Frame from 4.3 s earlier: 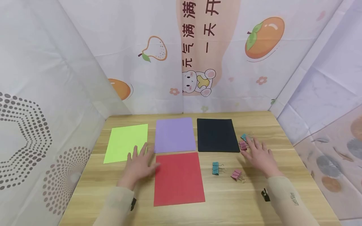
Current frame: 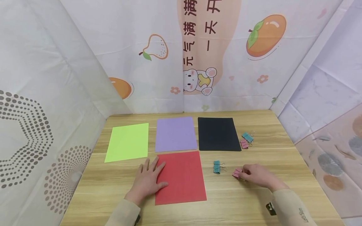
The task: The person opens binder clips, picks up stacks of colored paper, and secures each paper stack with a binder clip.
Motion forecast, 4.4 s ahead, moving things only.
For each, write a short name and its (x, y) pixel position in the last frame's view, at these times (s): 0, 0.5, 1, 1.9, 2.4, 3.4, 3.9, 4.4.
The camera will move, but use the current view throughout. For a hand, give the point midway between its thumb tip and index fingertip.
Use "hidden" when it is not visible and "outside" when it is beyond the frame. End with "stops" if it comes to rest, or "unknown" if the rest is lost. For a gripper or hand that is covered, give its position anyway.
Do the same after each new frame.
right hand: (242, 178) (242, 179) (242, 179) (241, 178) (240, 177) (238, 176) stops

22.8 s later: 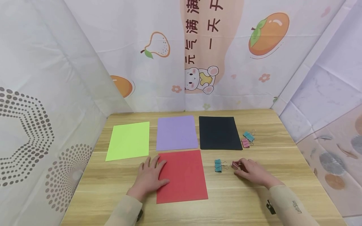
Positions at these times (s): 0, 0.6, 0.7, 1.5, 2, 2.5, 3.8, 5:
pink binder clip: (236, 165) (237, 165) (237, 165) (239, 164) (239, 161) (237, 159) (234, 159) (227, 156)
red paper stack: (181, 176) (181, 176) (181, 176) (181, 176) (181, 176) (181, 176) (181, 176) (188, 171)
left hand: (165, 173) (164, 170) (164, 169) (164, 167) (164, 166) (164, 165) (160, 167) (165, 163)
right hand: (236, 171) (237, 170) (237, 170) (241, 170) (242, 168) (240, 166) (238, 166) (230, 162)

